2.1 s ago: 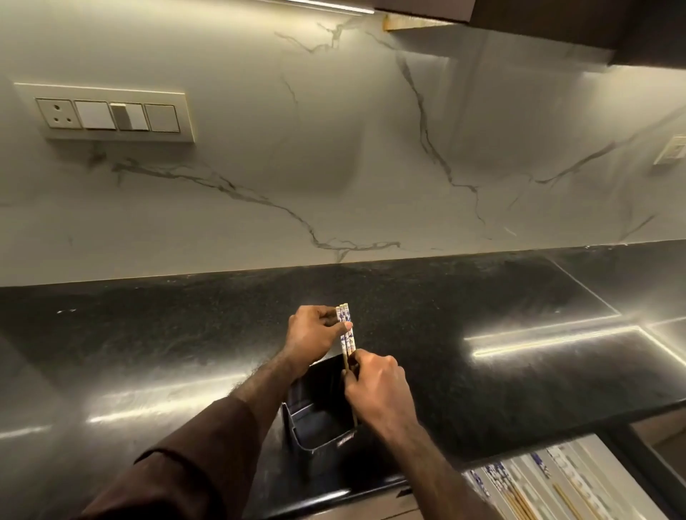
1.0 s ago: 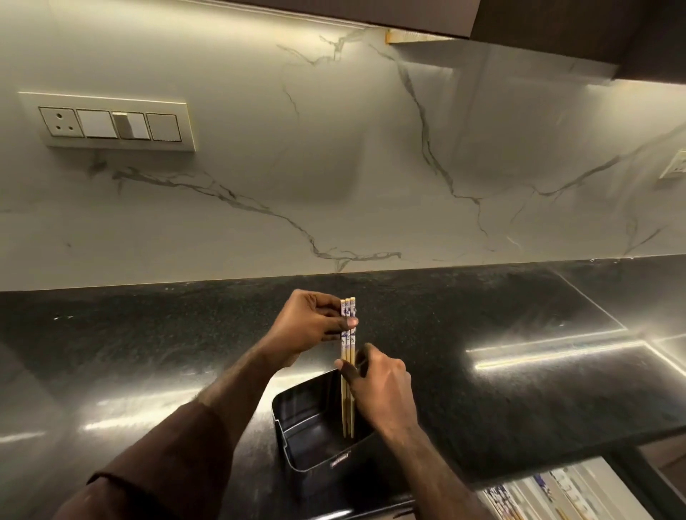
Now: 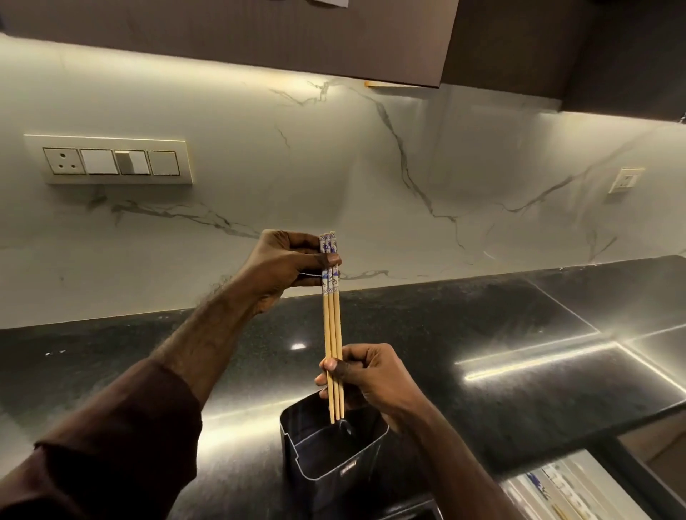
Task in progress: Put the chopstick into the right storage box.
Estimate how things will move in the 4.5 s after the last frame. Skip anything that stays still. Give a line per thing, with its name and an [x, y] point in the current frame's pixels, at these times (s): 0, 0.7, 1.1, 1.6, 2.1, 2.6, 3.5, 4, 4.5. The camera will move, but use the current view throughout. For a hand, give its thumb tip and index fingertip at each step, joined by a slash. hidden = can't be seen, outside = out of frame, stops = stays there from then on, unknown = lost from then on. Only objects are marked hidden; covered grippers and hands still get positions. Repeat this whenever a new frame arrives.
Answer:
bunch of wooden chopsticks with blue-white tops: [332, 327] [403, 358] [462, 431] outside outside outside outside outside outside
left hand: [335, 260]/[336, 252] [414, 310]/[404, 303] [469, 371]/[447, 356] [544, 510]/[507, 466] outside outside outside outside/[683, 452] [657, 495]/[647, 495]
right hand: [327, 360]/[321, 362] [399, 399]/[388, 401] [474, 483]/[452, 482] outside outside outside outside outside outside

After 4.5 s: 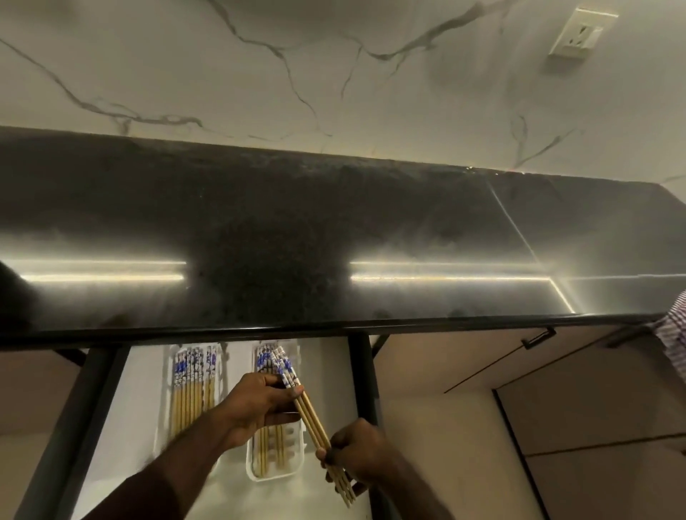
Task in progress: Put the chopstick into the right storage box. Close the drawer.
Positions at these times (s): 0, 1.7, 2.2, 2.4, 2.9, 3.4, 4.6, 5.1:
bunch of wooden chopsticks with blue-white tops: [312, 422] hidden [282, 407] [282, 408] [284, 411] [275, 411] hidden hidden
left hand: [301, 394]/[301, 392] [289, 369]/[286, 351] unknown
right hand: [316, 447]/[322, 458] [273, 420]/[280, 415] [279, 426]/[279, 425] [281, 428]/[279, 429] [265, 448]/[277, 434] [262, 456]/[273, 436] outside outside

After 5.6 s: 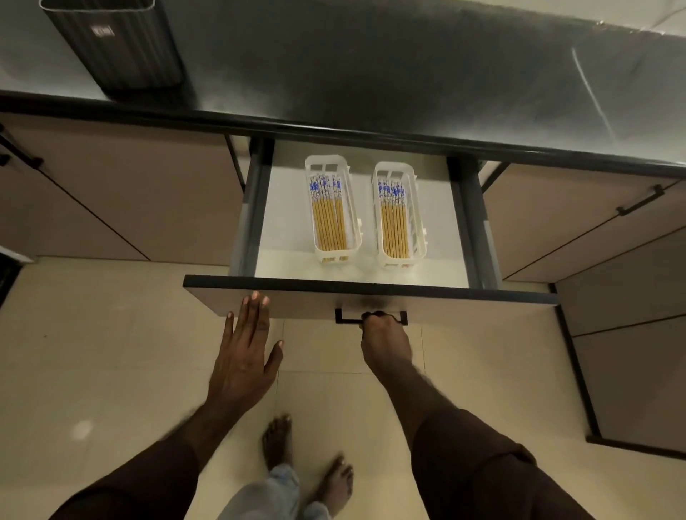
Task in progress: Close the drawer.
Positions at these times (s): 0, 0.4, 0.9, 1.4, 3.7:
kitchen drawer with white interior and black handle: [367, 236] [365, 233] [363, 225] [361, 218] [354, 186]
left hand: [280, 341]/[263, 298] [285, 341]/[266, 299] [292, 318]/[269, 278] [289, 281]/[268, 241] [313, 181]/[288, 148]
right hand: [365, 330]/[363, 323] [363, 326]/[365, 319] [361, 311]/[364, 302] [374, 271]/[373, 278] [364, 178]/[362, 180]

